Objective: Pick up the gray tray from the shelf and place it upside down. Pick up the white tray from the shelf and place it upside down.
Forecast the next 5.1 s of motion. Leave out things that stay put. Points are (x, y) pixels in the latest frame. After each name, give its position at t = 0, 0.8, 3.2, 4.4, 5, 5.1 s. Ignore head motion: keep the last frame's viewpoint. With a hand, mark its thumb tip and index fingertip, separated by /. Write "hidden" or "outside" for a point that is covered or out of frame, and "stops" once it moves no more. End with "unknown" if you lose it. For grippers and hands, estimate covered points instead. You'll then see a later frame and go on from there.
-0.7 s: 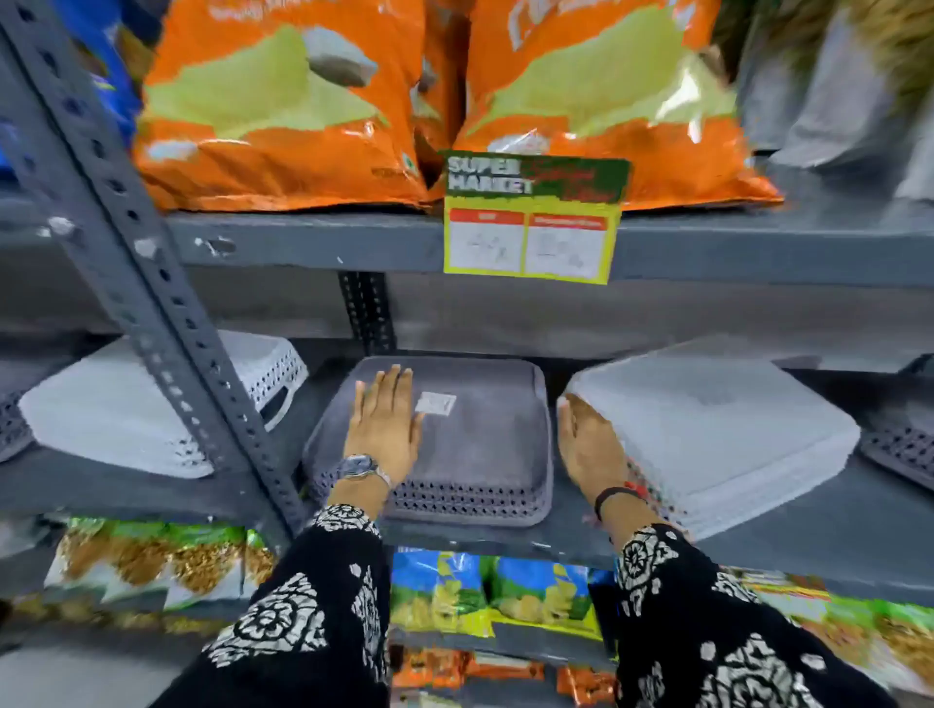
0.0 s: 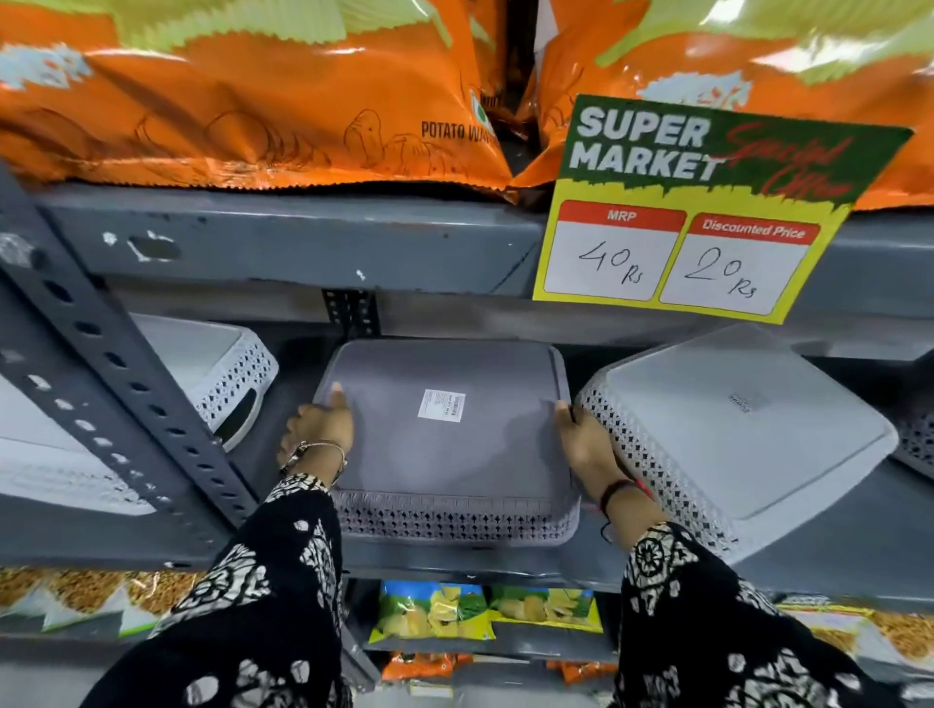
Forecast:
gray perforated plastic tray: (445, 438) (475, 420) (403, 449) stops
white perforated plastic tray: (737, 435) (737, 435) (795, 392) (795, 465) stops
gray perforated plastic tray: (916, 420) (916, 420) (916, 420) (916, 420) outside outside
left hand: (331, 380)/(298, 404) (327, 372)/(344, 384) (647, 339)/(689, 338) (714, 394)/(677, 360) outside outside
right hand: (560, 394)/(555, 405) (625, 407)/(613, 410) outside/(914, 373) outside outside outside

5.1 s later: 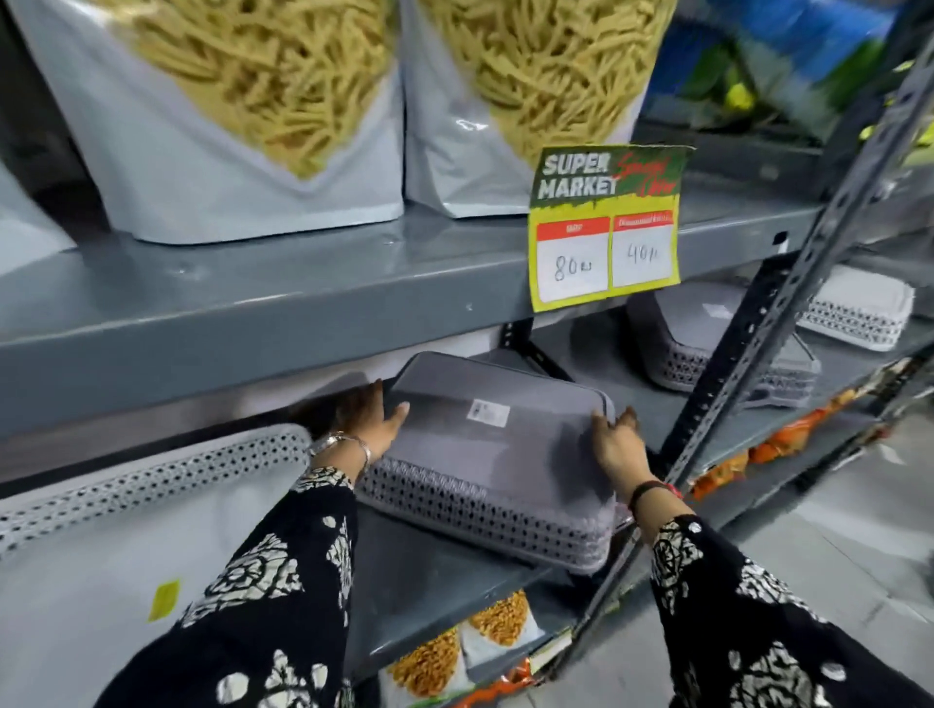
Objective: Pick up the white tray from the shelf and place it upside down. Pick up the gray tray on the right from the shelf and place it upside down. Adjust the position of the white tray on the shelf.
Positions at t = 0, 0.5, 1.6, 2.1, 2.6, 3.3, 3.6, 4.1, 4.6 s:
white perforated plastic tray: (131, 584) (131, 584) (131, 584) (131, 584) (131, 584) (126, 607) (133, 605) (138, 575) (135, 574)
gray perforated plastic tray: (489, 453) (490, 460) (487, 464) (522, 446) stops
left hand: (403, 401)/(375, 384) (388, 392)/(369, 416) (344, 462)/(344, 446) (209, 526)/(181, 486) outside outside outside outside outside
right hand: (598, 411)/(618, 417) (597, 403)/(592, 430) (610, 434)/(600, 423) (374, 438)/(389, 402) (327, 490)/(335, 447) (323, 498)/(323, 460) (345, 511)/(324, 460) (341, 483)/(322, 437) (342, 486)/(319, 437)

